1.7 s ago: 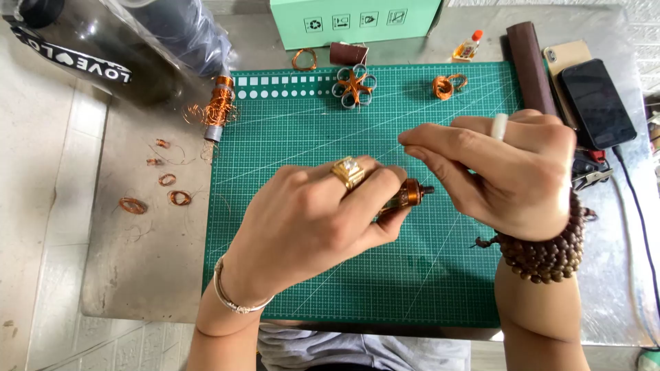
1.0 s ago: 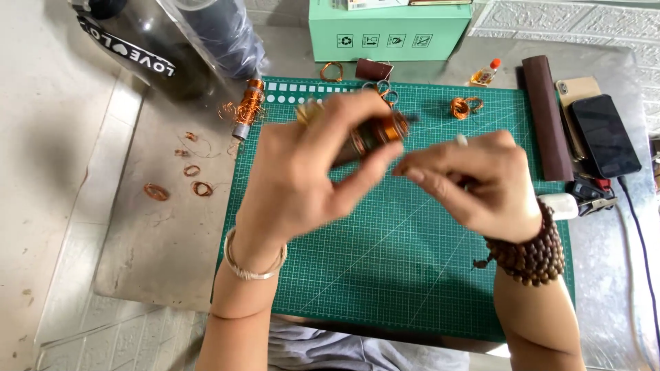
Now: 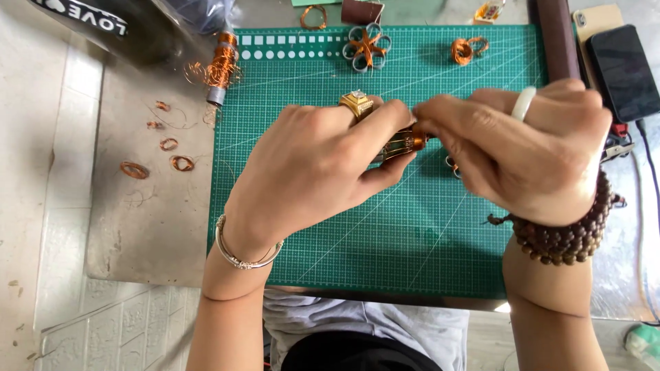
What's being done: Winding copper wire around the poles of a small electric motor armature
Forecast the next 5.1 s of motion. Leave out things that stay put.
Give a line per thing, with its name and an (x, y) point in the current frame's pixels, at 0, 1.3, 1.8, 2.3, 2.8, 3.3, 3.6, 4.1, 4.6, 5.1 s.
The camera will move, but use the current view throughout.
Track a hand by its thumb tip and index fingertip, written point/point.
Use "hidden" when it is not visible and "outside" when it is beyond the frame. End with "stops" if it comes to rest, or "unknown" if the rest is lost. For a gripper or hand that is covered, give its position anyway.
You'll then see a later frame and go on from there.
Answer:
copper-wound motor armature: (397, 144) (390, 176) (404, 173) (370, 120) (415, 116) (373, 113) (332, 66) (356, 76) (364, 79) (398, 115)
left hand: (407, 149)/(385, 133) (411, 177)/(398, 157) (403, 168)/(401, 151) (390, 115)/(379, 90) (396, 92)/(400, 96) (402, 109)/(392, 75) (384, 61)/(369, 30) (404, 79)/(390, 48) (404, 97)/(400, 42) (405, 126)/(394, 90)
right hand: (422, 115)/(425, 108) (406, 97)/(407, 103) (400, 96)/(401, 105) (440, 117)/(428, 41) (419, 110)/(422, 91) (439, 72)/(411, 33) (408, 120)/(384, 129) (424, 67)/(429, 57) (438, 91)/(443, 111) (458, 90)/(435, 100)

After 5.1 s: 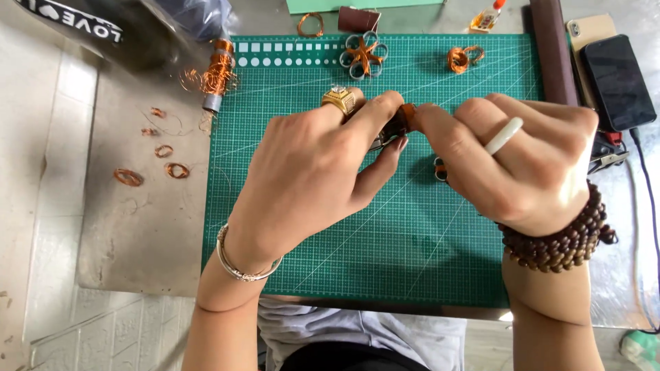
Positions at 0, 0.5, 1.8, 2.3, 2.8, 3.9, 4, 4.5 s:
copper-wound motor armature: (392, 128) (389, 134) (410, 151) (353, 117) (339, 123) (358, 114) (351, 110) (367, 106)
left hand: (399, 139)/(389, 104) (402, 147)/(384, 125) (421, 160)/(420, 129) (392, 127)/(383, 82) (383, 133)/(373, 87) (393, 121)/(380, 76) (392, 117)/(378, 73) (394, 122)/(387, 65)
right hand: (452, 105)/(429, 114) (404, 119)/(424, 118) (429, 125)/(429, 126) (458, 90)/(423, 101) (432, 100)/(444, 126) (410, 120)/(400, 131) (406, 120)/(391, 124) (432, 129)/(411, 116)

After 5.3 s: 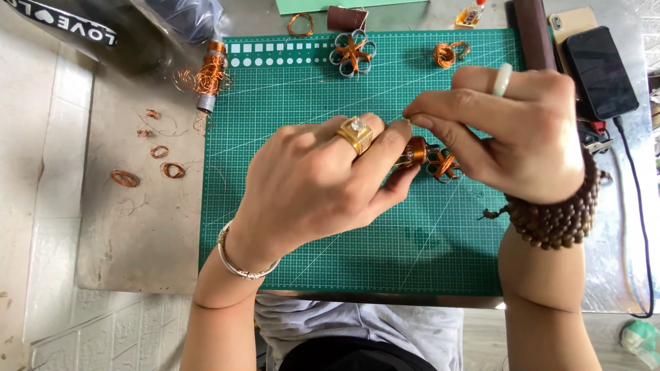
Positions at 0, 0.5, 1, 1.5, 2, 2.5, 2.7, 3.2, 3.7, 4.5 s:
copper-wound motor armature: (406, 156) (372, 124) (369, 109) (390, 148) (380, 150) (388, 166) (385, 163) (377, 147) (343, 91) (389, 147)
left hand: (408, 151)/(393, 135) (387, 126)/(379, 98) (379, 112)/(371, 86) (384, 148)/(379, 132) (385, 160)/(379, 132) (390, 171)/(384, 146) (390, 165)/(380, 141) (379, 145)/(373, 122) (363, 103)/(351, 59) (379, 140)/(364, 147)
right hand: (423, 107)/(411, 109) (403, 113)/(413, 128) (412, 112)/(413, 121) (428, 105)/(416, 107) (430, 110)/(417, 115) (406, 99)/(405, 109) (402, 98)/(397, 107) (394, 100)/(392, 109) (383, 118)/(384, 116) (406, 109)/(399, 112)

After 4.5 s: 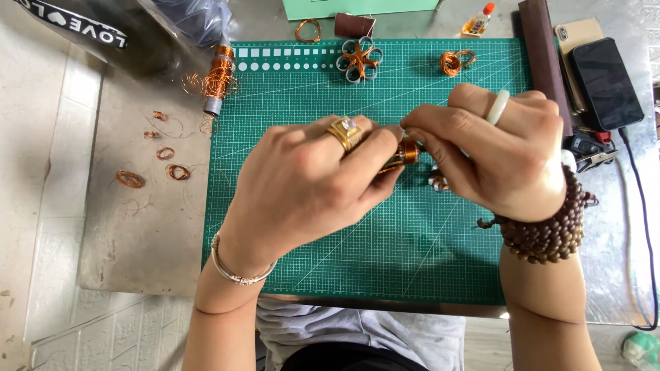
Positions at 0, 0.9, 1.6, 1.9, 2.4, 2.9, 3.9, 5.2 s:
copper-wound motor armature: (398, 156) (372, 135) (380, 135) (395, 162) (401, 175) (367, 129) (418, 214) (340, 109)
left hand: (388, 147)/(373, 154) (391, 150)/(391, 104) (383, 135)/(383, 109) (388, 159)/(387, 144) (405, 172)/(408, 147) (389, 130)/(379, 98) (425, 215)/(402, 197) (384, 135)/(358, 73)
right hand: (416, 117)/(408, 121) (403, 122)/(398, 118) (408, 127)/(412, 123) (416, 124)/(419, 126) (414, 117)/(408, 122) (402, 127)/(409, 136) (430, 122)/(414, 130) (390, 144)/(385, 133)

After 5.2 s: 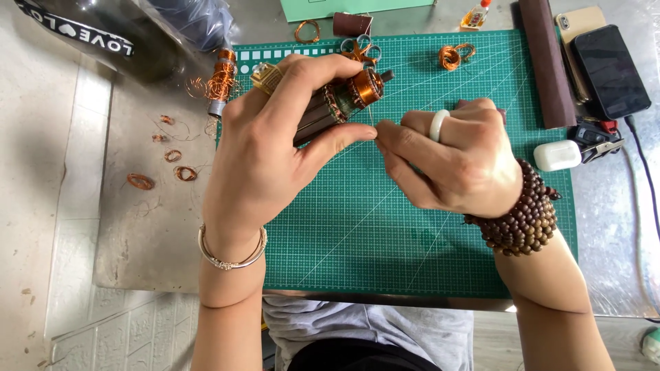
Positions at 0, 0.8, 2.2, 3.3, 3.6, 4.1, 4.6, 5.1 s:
copper-wound motor armature: (332, 105) (389, 156) (405, 160) (399, 140) (408, 156) (419, 179) (420, 183) (421, 173)
left hand: (377, 130)/(348, 70) (391, 145)/(374, 141) (394, 156)/(396, 138) (400, 132)/(391, 111) (406, 151)/(397, 135) (418, 174)/(403, 162) (423, 184)/(399, 165) (413, 165)/(410, 158)
right hand: (384, 138)/(379, 128) (409, 137)/(410, 125) (404, 116)/(399, 120) (407, 130)/(416, 125) (426, 125)/(428, 132) (430, 144)/(430, 145) (426, 145)/(427, 143) (410, 125)/(413, 138)

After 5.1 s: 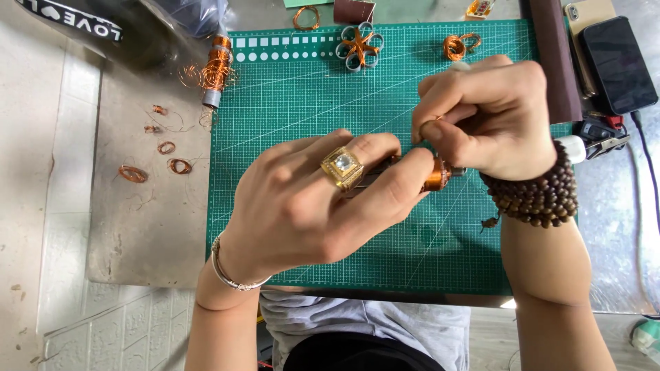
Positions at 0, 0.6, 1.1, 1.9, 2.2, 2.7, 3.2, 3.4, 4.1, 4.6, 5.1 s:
copper-wound motor armature: (431, 175) (401, 155) (333, 85) (341, 119) (365, 129) (295, 71) (347, 87) (372, 103) (350, 90) (366, 77) (355, 82)
left hand: (423, 167)/(420, 159) (416, 159)/(402, 118) (375, 94)/(354, 44) (377, 136)/(377, 101) (410, 138)/(385, 123) (287, 25)/(301, 22) (350, 82)/(344, 64) (374, 101)/(371, 81) (351, 62)/(351, 65) (373, 85)/(374, 66) (389, 81)/(386, 61)
right hand: (418, 123)/(421, 135) (417, 137)/(411, 125) (397, 97)/(398, 111) (402, 106)/(403, 112) (463, 35)/(442, 53) (482, 108)/(472, 108) (437, 134)/(455, 14) (412, 105)/(405, 87) (465, 135)/(452, 138) (487, 176)/(469, 63) (413, 116)/(410, 112)

